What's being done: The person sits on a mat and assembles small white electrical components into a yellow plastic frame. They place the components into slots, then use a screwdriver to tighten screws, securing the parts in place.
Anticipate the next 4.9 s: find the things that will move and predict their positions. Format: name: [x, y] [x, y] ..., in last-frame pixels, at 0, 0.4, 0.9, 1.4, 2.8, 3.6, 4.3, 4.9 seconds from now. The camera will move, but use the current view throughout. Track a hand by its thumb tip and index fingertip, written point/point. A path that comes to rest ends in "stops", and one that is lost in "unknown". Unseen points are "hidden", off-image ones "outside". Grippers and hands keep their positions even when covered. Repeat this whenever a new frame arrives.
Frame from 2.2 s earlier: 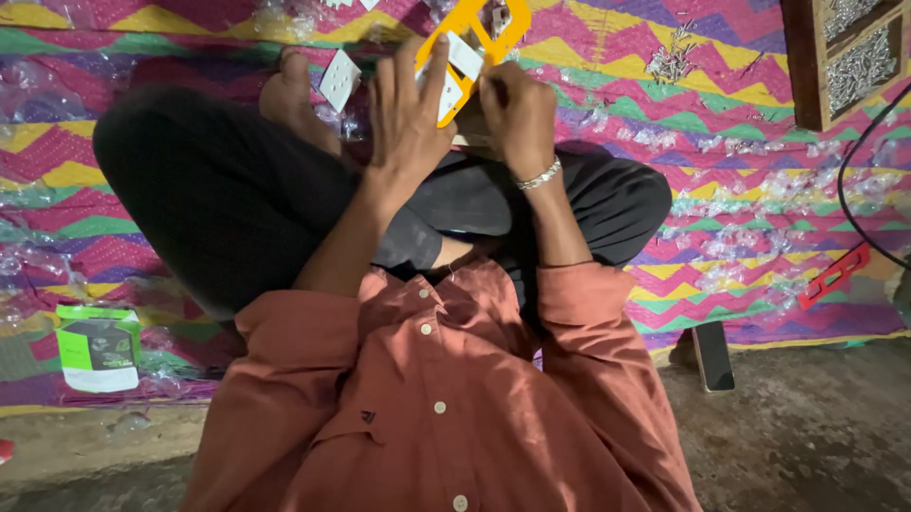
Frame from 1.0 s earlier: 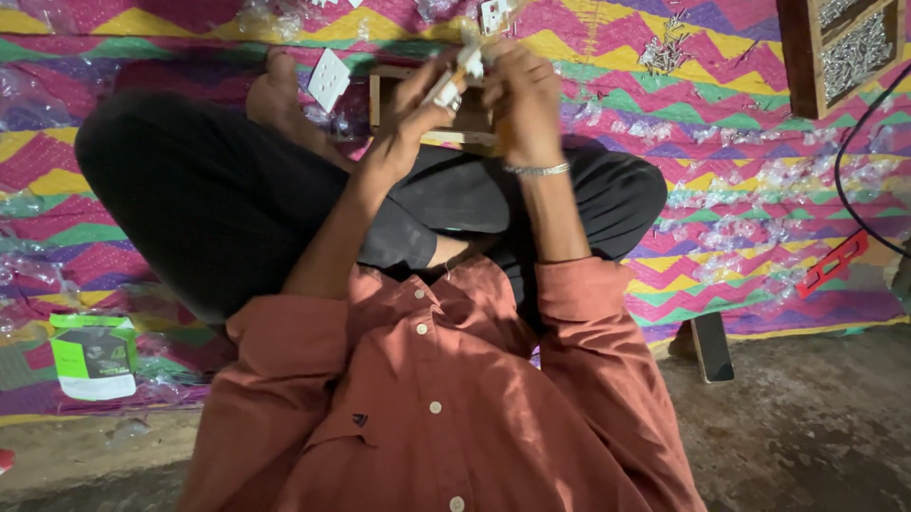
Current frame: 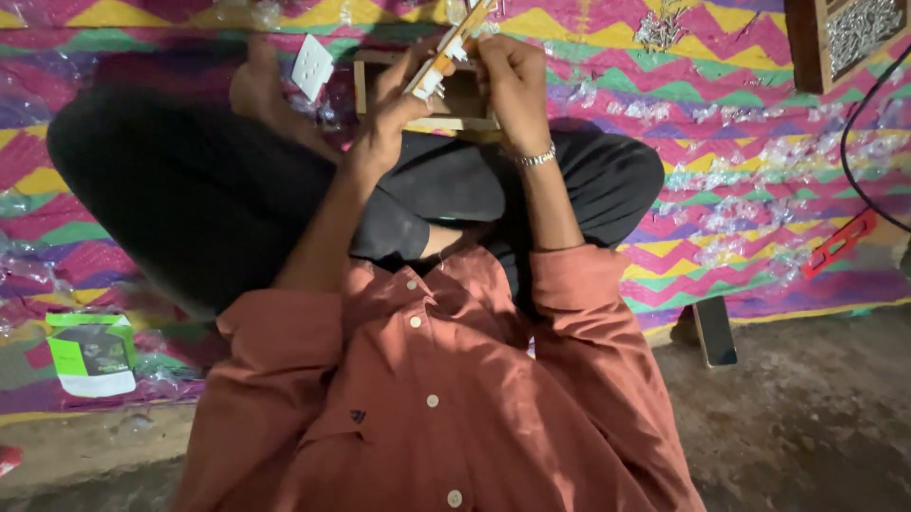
left hand: [422, 106]/[448, 52] [427, 108]/[437, 41] [427, 113]/[442, 44] [424, 112]/[449, 43] [407, 104]/[409, 14] [410, 107]/[429, 12] [428, 90]/[442, 23] [424, 72]/[430, 22]
right hand: [487, 41]/[471, 61] [503, 36]/[483, 59] [475, 48]/[466, 76] [475, 47]/[465, 72] [512, 42]/[520, 66] [452, 72]/[472, 52] [469, 45]/[464, 69] [462, 60]/[479, 42]

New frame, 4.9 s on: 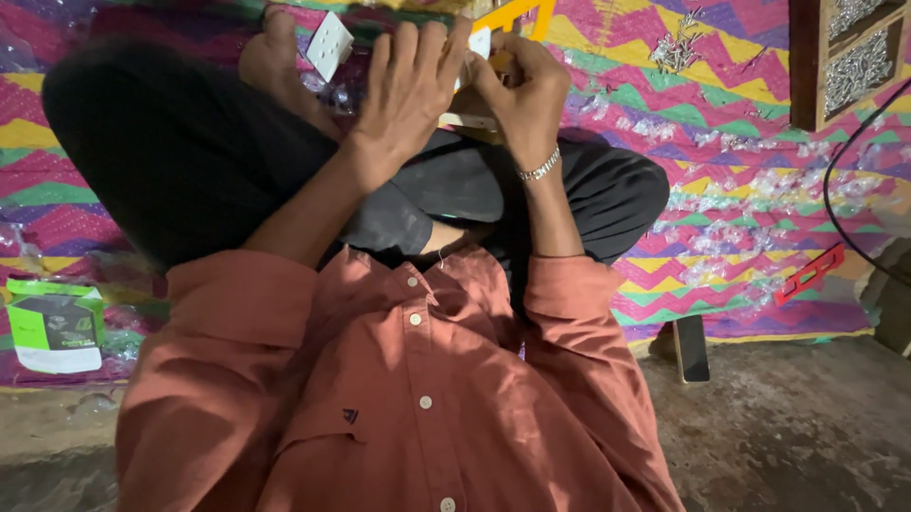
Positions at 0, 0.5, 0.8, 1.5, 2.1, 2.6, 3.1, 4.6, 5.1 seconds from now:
yellow switch plate with white socket and switch: [487, 40] [490, 50] [491, 43] [470, 30] [477, 32] [472, 42] [477, 39] [442, 41] [447, 50]
left hand: [442, 65]/[455, 15] [444, 69]/[459, 23] [450, 68]/[463, 17] [425, 68]/[479, 62] [431, 73]/[482, 69] [427, 66]/[482, 70] [472, 83]/[475, 49] [449, 52]/[447, 40] [454, 45]/[455, 24]
right hand: [481, 57]/[500, 42] [473, 62]/[496, 39] [478, 58]/[501, 44] [504, 38]/[488, 43] [503, 36]/[499, 64] [507, 46]/[488, 46] [505, 39]/[486, 42] [470, 41]/[456, 44] [483, 54]/[479, 42]

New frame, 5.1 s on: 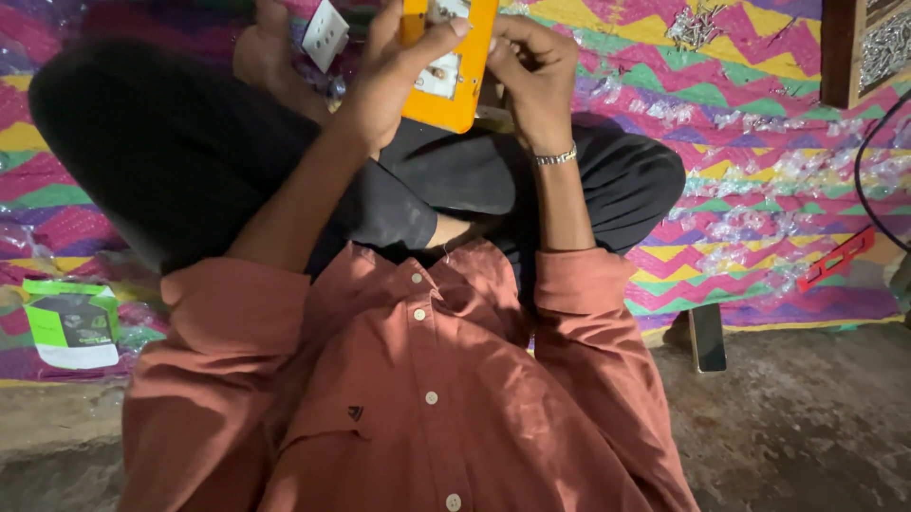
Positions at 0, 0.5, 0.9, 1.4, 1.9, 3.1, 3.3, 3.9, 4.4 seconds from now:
yellow switch plate with white socket and switch: [448, 36] [447, 47] [449, 46] [449, 54] [447, 62] [447, 59] [446, 59] [425, 43] [442, 33]
left hand: [454, 30]/[456, 7] [451, 39]/[457, 29] [457, 42]/[459, 27] [463, 49]/[464, 31] [464, 55]/[460, 21] [436, 27]/[438, 24] [430, 22]/[424, 13] [410, 10]/[403, 8] [432, 11]/[427, 4]
right hand: [487, 38]/[482, 25] [477, 49]/[474, 37] [492, 34]/[481, 26] [505, 35]/[480, 38] [505, 36]/[477, 47] [482, 36]/[478, 45] [475, 34]/[470, 39] unknown

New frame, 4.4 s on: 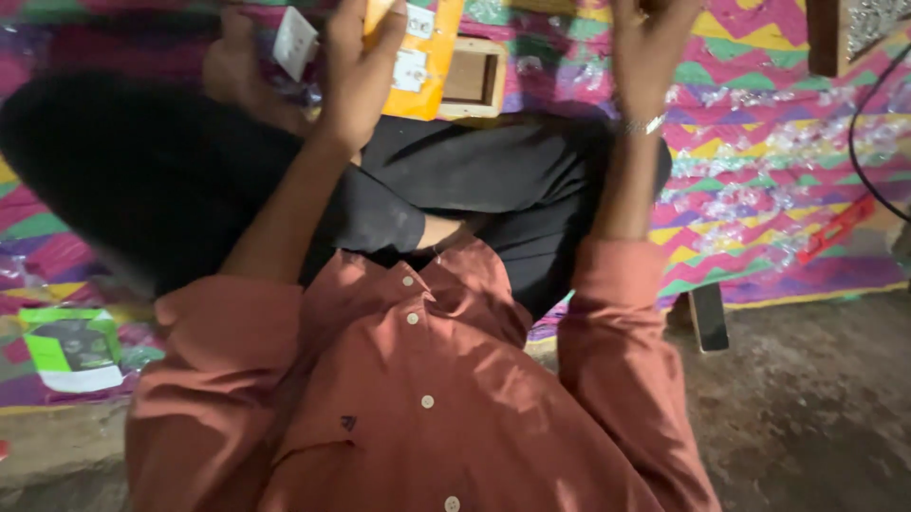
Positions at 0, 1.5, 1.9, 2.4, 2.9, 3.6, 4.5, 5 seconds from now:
yellow switch plate with white socket and switch: [416, 31] [431, 7] [428, 16] [411, 4] [421, 5] [400, 3] [430, 5] outside
left hand: [403, 10]/[397, 3] [420, 34]/[412, 15] [410, 31]/[412, 19] [389, 12]/outside [399, 16]/[408, 2] [373, 13]/[392, 10] [411, 22]/outside [440, 72]/[444, 11]
right hand: outside [439, 48]/[438, 38] [442, 32]/[428, 38] [433, 44]/[423, 33] [444, 40]/[433, 20] [421, 40]/[415, 13] [441, 24]/[420, 38] [463, 24]/[448, 14]

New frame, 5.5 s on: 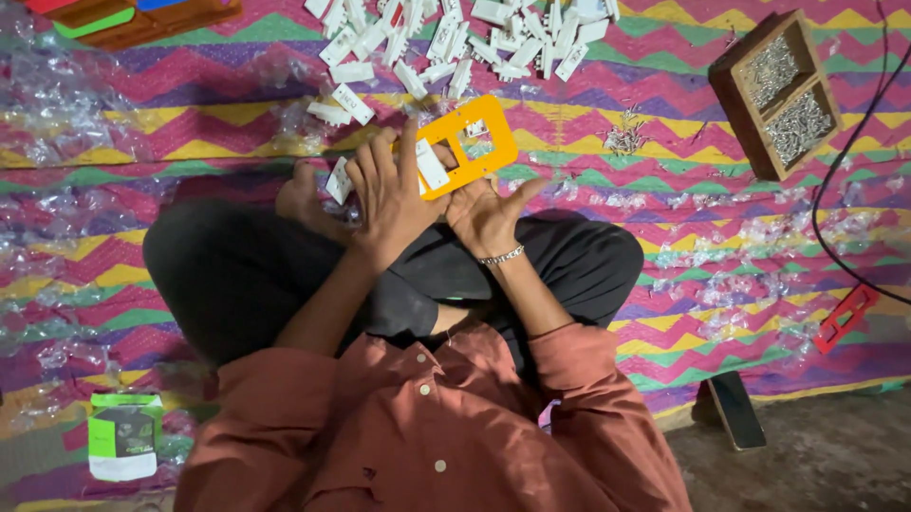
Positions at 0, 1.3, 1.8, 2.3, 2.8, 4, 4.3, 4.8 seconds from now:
yellow switch plate with white socket and switch: [446, 154] [474, 166] [472, 168] [473, 167] [467, 156] [463, 155] [466, 155] [484, 163]
left hand: [447, 185]/[413, 116] [439, 169]/[433, 165] [440, 165]/[435, 170] [437, 168]/[429, 176] [433, 163]/[430, 174] [434, 161]/[436, 167] [428, 156]/[424, 145] [453, 173]/[443, 160]
right hand: [537, 184]/[442, 152] [469, 162]/[454, 153] [467, 167]/[457, 156] [468, 169]/[455, 159] [479, 160]/[465, 158] [446, 181]/[457, 162] [519, 150]/[524, 127] [509, 153]/[470, 152]

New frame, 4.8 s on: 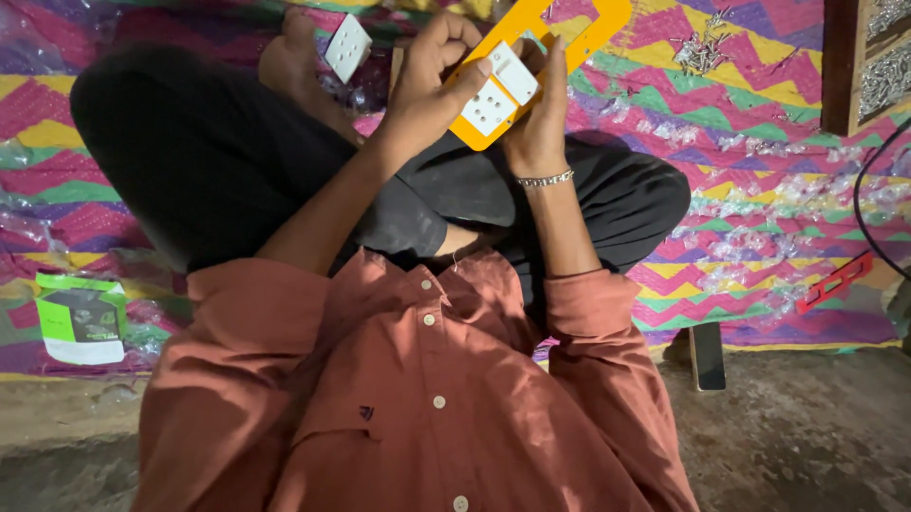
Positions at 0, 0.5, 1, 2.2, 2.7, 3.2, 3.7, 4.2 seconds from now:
yellow switch plate with white socket and switch: [530, 57] [527, 57] [523, 61] [509, 70] [511, 73] [516, 71] [518, 65] [513, 48]
left hand: [491, 64]/[481, 42] [486, 60]/[476, 50] [486, 61]/[474, 51] [480, 61]/[488, 51] [482, 65]/[485, 64] [486, 69]/[485, 63] [478, 70]/[463, 61] [481, 65]/[484, 43]
right hand: [564, 48]/[512, 37] [556, 49]/[504, 35] [556, 51]/[502, 40] [558, 55]/[500, 46] [553, 57]/[501, 48] [564, 59]/[503, 45] [556, 54]/[488, 50] [545, 40]/[493, 36]

